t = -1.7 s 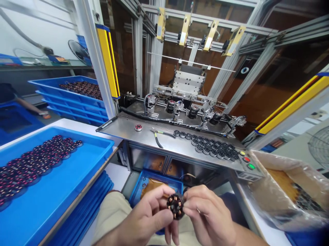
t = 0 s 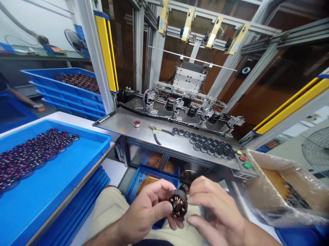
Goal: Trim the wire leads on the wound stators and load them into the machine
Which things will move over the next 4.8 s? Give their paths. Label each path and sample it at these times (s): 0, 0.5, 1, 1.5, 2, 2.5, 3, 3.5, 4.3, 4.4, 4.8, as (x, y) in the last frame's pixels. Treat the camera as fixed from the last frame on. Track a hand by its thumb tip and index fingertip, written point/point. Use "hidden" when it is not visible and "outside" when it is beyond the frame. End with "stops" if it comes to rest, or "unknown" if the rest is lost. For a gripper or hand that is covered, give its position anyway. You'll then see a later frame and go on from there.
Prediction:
copper-wound stator: (178, 204) (164, 203) (153, 208) (166, 193) (170, 194) (166, 187) (167, 184) (168, 191) (161, 200) (162, 200) (162, 204)
left hand: (170, 207)/(177, 197) (154, 213)/(166, 190) (136, 236)/(146, 189) (165, 212)/(166, 190) (175, 210)/(170, 188) (168, 195)/(163, 179) (169, 193)/(166, 171) (169, 202)/(170, 178) (166, 220)/(168, 189) (166, 223)/(168, 190) (165, 227)/(169, 193)

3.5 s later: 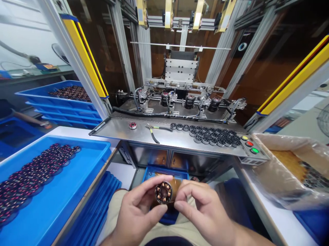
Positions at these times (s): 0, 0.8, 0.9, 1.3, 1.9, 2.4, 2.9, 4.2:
copper-wound stator: (164, 193) (156, 203) (156, 204) (156, 208) (159, 207) (165, 210) (170, 210) (173, 197)
left hand: (167, 204)/(165, 179) (164, 224)/(162, 191) (162, 228)/(162, 192) (161, 234)/(162, 196) (160, 216)/(159, 197) (170, 235)/(172, 197) (174, 236)/(176, 195) (160, 213)/(171, 191)
right hand: (174, 204)/(178, 211) (175, 210)/(172, 217) (174, 215)/(172, 221) (170, 233)/(171, 234) (172, 230)/(179, 234) (188, 217)/(183, 201) (180, 226)/(176, 226) (186, 197)/(184, 207)

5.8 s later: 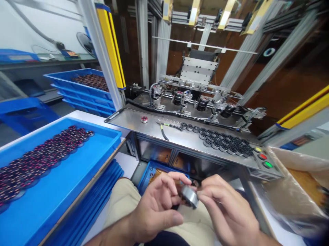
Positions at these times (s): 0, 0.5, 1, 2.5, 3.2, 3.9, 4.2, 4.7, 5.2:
copper-wound stator: (189, 197) (182, 204) (183, 197) (200, 195) (187, 198) (185, 188) (187, 187) (184, 189) (186, 205)
left hand: (183, 219)/(177, 194) (167, 244)/(184, 203) (179, 215)/(182, 197) (199, 201)/(192, 190) (185, 211)/(194, 189) (178, 199)/(191, 188) (176, 200)/(189, 186) (181, 204)/(185, 190) (173, 214)/(182, 196)

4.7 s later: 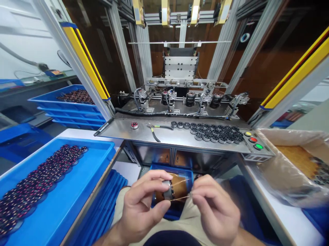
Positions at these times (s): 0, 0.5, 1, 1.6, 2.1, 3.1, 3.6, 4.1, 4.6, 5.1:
copper-wound stator: (168, 190) (173, 205) (165, 202) (166, 208) (131, 183) (138, 183) (160, 183) (156, 185) (156, 189) (158, 192)
green-handled wire cutters: (156, 131) (156, 131) (156, 131) (156, 131) (154, 128) (182, 177) (184, 213) (182, 214) (182, 210) (181, 212)
left hand: (166, 205)/(167, 191) (164, 216)/(164, 197) (160, 210)/(164, 190) (159, 214)/(168, 198) (129, 194)/(129, 179) (140, 194)/(140, 181) (160, 194)/(163, 181) (156, 196)/(158, 183) (156, 200)/(158, 187) (157, 203)/(160, 190)
right hand: (196, 192)/(194, 198) (182, 199)/(174, 187) (172, 197)/(173, 201) (183, 203)/(177, 205) (152, 138)/(154, 129) (177, 191)/(173, 173) (184, 236)/(175, 199) (181, 236)/(171, 202) (180, 230)/(169, 201) (184, 233)/(173, 199)

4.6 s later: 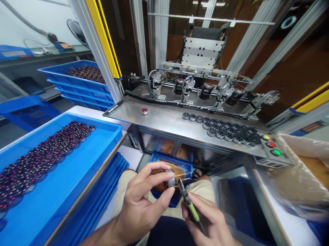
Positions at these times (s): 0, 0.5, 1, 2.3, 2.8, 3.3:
copper-wound stator: (170, 179) (172, 182) (172, 183) (177, 194) (155, 178) (162, 175)
green-handled wire cutters: (188, 201) (189, 202) (192, 201) (192, 203) (199, 198) (204, 194)
left hand: (169, 189)/(175, 177) (169, 192)/(177, 181) (169, 196)/(176, 184) (169, 206)/(163, 190) (148, 185)/(156, 156) (163, 184)/(147, 159)
right hand: (190, 222)/(182, 193) (194, 226)/(189, 192) (193, 218)/(180, 192) (193, 221)/(182, 190) unknown

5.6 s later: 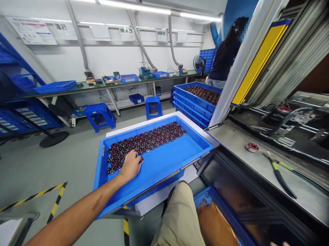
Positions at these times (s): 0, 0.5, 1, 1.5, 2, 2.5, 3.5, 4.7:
red-wound stator: (252, 148) (252, 148) (266, 153) outside outside outside outside outside
left hand: (144, 161)/(142, 160) (206, 146)/(204, 141) (293, 169)/(293, 150) outside unknown

